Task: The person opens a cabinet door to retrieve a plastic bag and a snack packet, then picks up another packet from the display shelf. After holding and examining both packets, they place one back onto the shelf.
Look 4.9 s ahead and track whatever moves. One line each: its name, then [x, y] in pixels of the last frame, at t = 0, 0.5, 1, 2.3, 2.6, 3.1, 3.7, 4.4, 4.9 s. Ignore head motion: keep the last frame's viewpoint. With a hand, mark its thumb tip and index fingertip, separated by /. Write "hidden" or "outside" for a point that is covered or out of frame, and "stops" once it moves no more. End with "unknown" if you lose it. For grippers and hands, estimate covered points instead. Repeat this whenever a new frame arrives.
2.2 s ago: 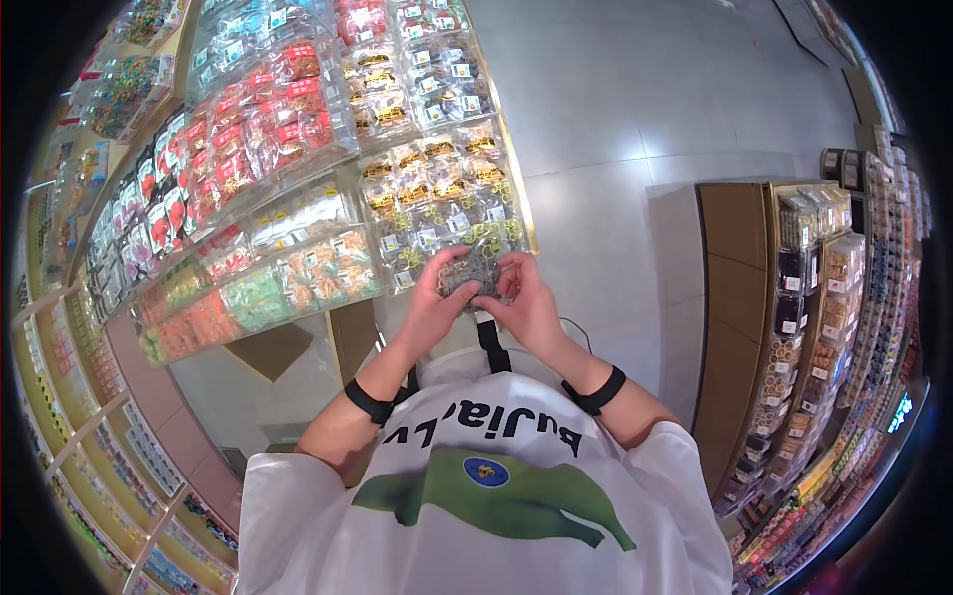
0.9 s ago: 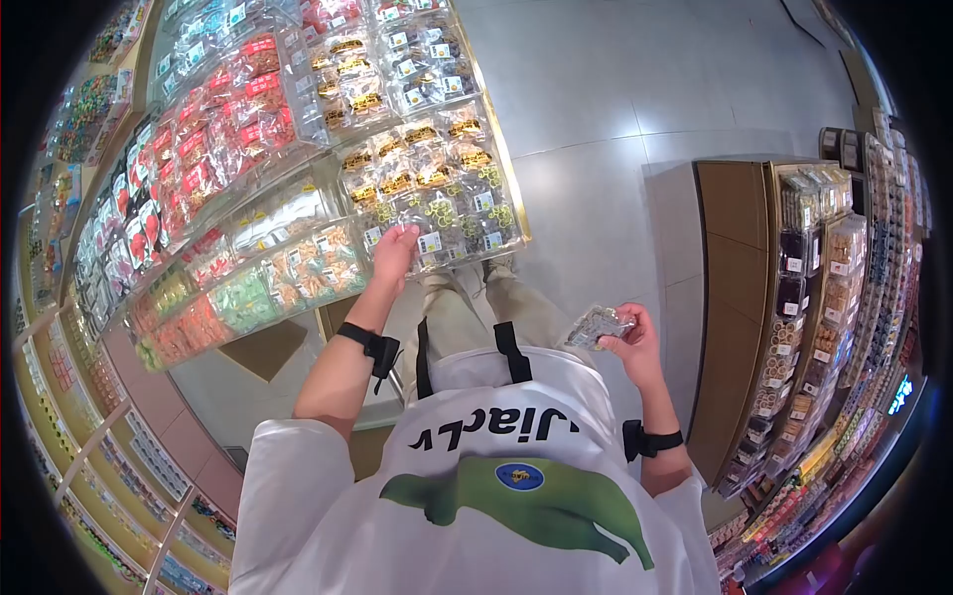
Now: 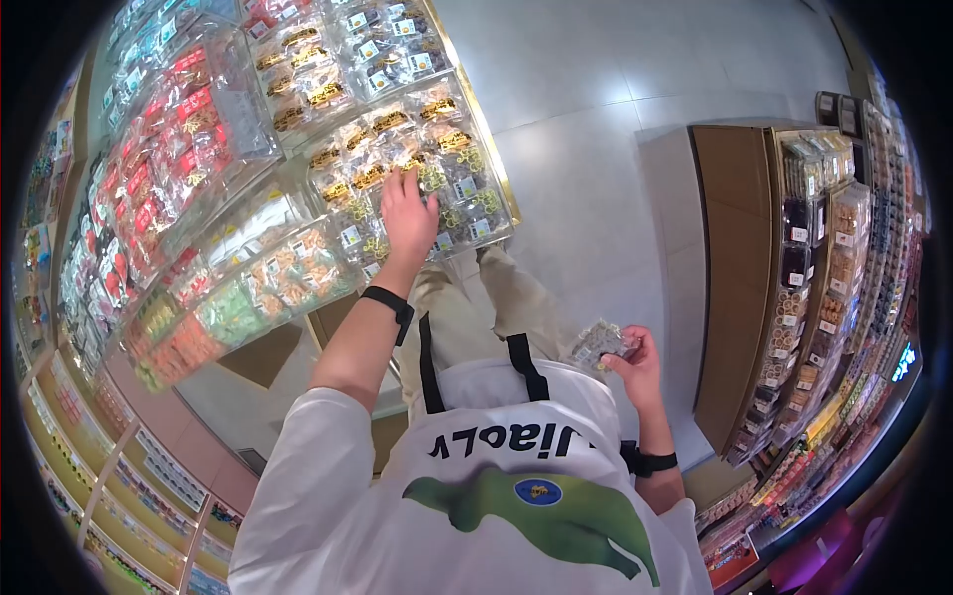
clear packet of dark snacks: [600, 344] [600, 346] [580, 314] [392, 329] [382, 306] [378, 352] [425, 366] [467, 196] hidden
left hand: [432, 194]/[413, 168] [448, 202]/[436, 172] [450, 239]/[429, 204] [365, 328]/[376, 315] [345, 320]/[349, 309] [354, 322]/[355, 298] [419, 383]/[424, 345] [491, 240]/[497, 199] [491, 233]/[492, 193]
right hand: [603, 360]/[624, 335] [601, 361]/[622, 337] [586, 331]/[604, 304] [429, 378]/[425, 384] [470, 347]/[466, 347] [525, 324]/[519, 318] [559, 329]/[557, 323] [602, 383]/[603, 379] unknown

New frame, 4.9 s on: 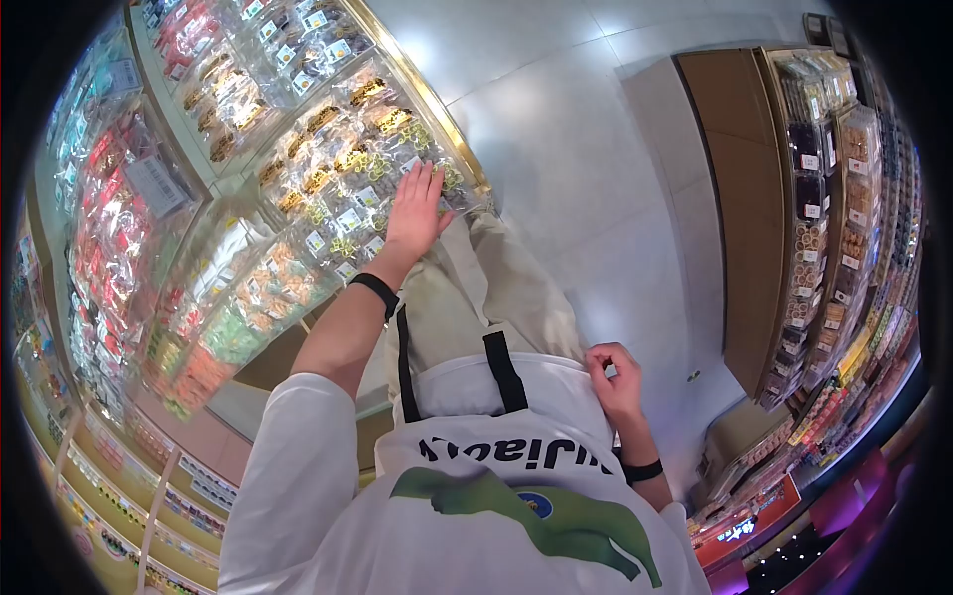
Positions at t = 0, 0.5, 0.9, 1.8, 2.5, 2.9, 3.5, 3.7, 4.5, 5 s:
large clear plastic bag: hidden hidden hidden hidden hidden [337, 328] [337, 328] [337, 328] [342, 304] [359, 277]
left hand: [450, 210]/[440, 168] [450, 207]/[440, 169] [432, 201]/[407, 162] [368, 212]/[336, 179] [364, 423]/[345, 417] [400, 476]/[393, 471] [389, 489]/[386, 482] [377, 480]/[376, 474] [342, 427]/[340, 424] [338, 422]/[336, 418]

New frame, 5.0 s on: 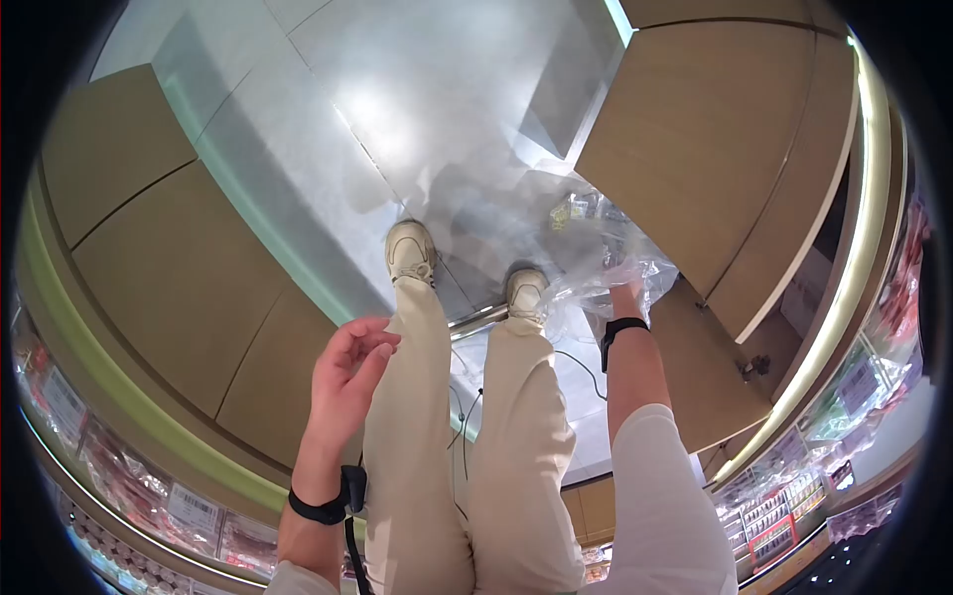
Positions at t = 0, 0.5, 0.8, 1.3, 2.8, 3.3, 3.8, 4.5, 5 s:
large clear plastic bag: [608, 256] [608, 265] [586, 244] stops
clear packet of dark snacks: hidden hidden [651, 339] hidden outside outside outside [752, 515] [757, 516]
left hand: [382, 350]/[385, 324] [396, 421]/[399, 398] [388, 505]/[393, 483] outside outside outside outside outside outside
right hand: [612, 260]/[622, 249] [631, 265]/[627, 263] [608, 350]/[603, 347] outside outside outside [713, 594]/[714, 588] [748, 500]/[742, 498] [750, 501]/[745, 502]

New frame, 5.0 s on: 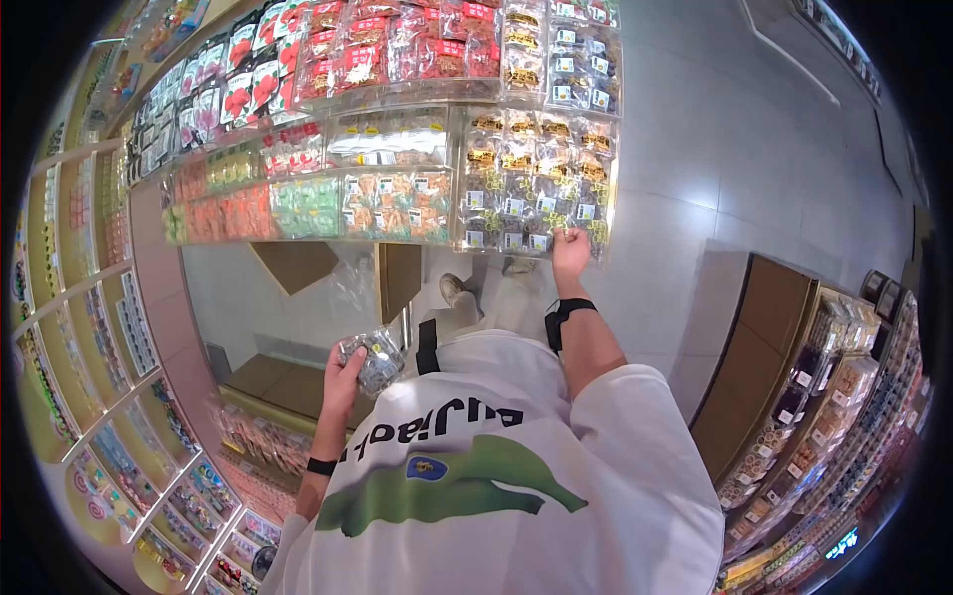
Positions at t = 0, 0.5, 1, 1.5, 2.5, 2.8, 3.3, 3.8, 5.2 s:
clear packet of dark snacks: [372, 360] [374, 360] [372, 369] [370, 370] [370, 369] [372, 369] [374, 368] [395, 325] [439, 312]
clear packet of dark snacks: [372, 360] [374, 360] [372, 369] [370, 370] [370, 369] [372, 369] [374, 368] [395, 325] [571, 350]
right hand: [557, 229]/[568, 234] [565, 234]/[580, 242] [548, 239]/[562, 242] [541, 251]/[559, 242] [533, 222]/[531, 193] [536, 227]/[537, 197] [544, 239]/[552, 220] [474, 302]/[470, 286] [572, 366]/[582, 347]

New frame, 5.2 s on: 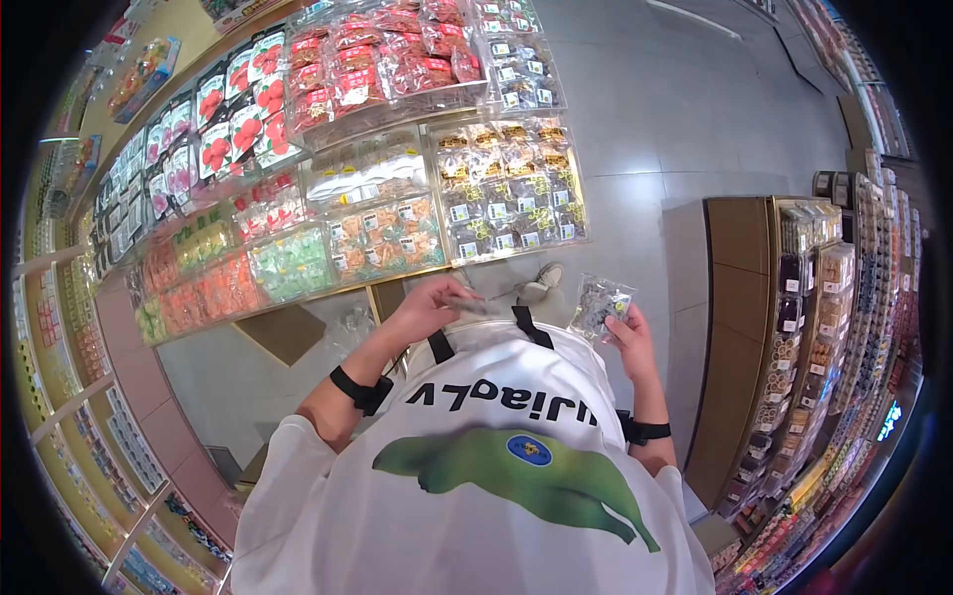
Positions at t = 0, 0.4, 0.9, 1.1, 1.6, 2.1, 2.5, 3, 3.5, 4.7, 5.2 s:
clear packet of dark snacks: [476, 306] [521, 328] [531, 332] [528, 326] [497, 288] [486, 267] [477, 267] [483, 221] [488, 201] hidden hidden
clear packet of dark snacks: [602, 306] [641, 308] [637, 317] [636, 317] [629, 310] [631, 312] [631, 320] [633, 343] [640, 383] [640, 373] [585, 284]
left hand: [462, 319]/[471, 295] [493, 334]/[525, 320] [529, 334]/[531, 320] [523, 336]/[533, 312] [490, 292]/[500, 274] [467, 262]/[479, 246] [464, 265]/[475, 240] [482, 219]/[475, 204] [491, 195]/[483, 182] [499, 213]/[499, 183] [558, 295]/[557, 278]
right hand: [609, 318]/[609, 301] [648, 316]/[649, 305] [645, 326]/[646, 316] [641, 329]/[643, 315] [636, 322]/[639, 308] [637, 325]/[640, 310] [638, 332]/[641, 320] [636, 357]/[640, 345] [638, 394]/[641, 386] [642, 384]/[646, 374] [592, 304]/[590, 293]

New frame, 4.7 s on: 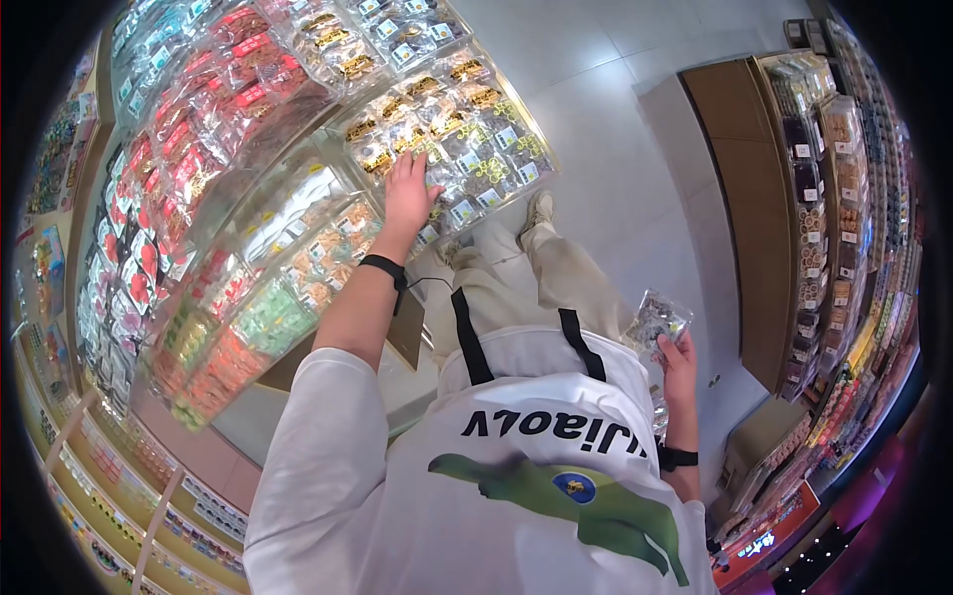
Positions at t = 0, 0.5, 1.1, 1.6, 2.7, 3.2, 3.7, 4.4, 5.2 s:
clear packet of dark snacks: [658, 323] [551, 263] [481, 286] [513, 309] [519, 277] [513, 255] [486, 253] [448, 210] [455, 209]
left hand: [439, 187]/[424, 154] [520, 292]/[517, 261] [450, 292]/[441, 257] [490, 303]/[497, 305] [479, 288]/[475, 279] [462, 253]/[468, 227] [445, 272]/[448, 276] [435, 225]/[431, 224] [458, 227]/[442, 208]
right hand: [662, 336]/[666, 321] [566, 289]/[562, 270] [517, 297]/[523, 295] [507, 329]/[503, 312] [548, 287]/[547, 282] [552, 289]/[558, 275] [578, 264]/[569, 255] [648, 307]/[641, 303] [658, 315]/[652, 310]

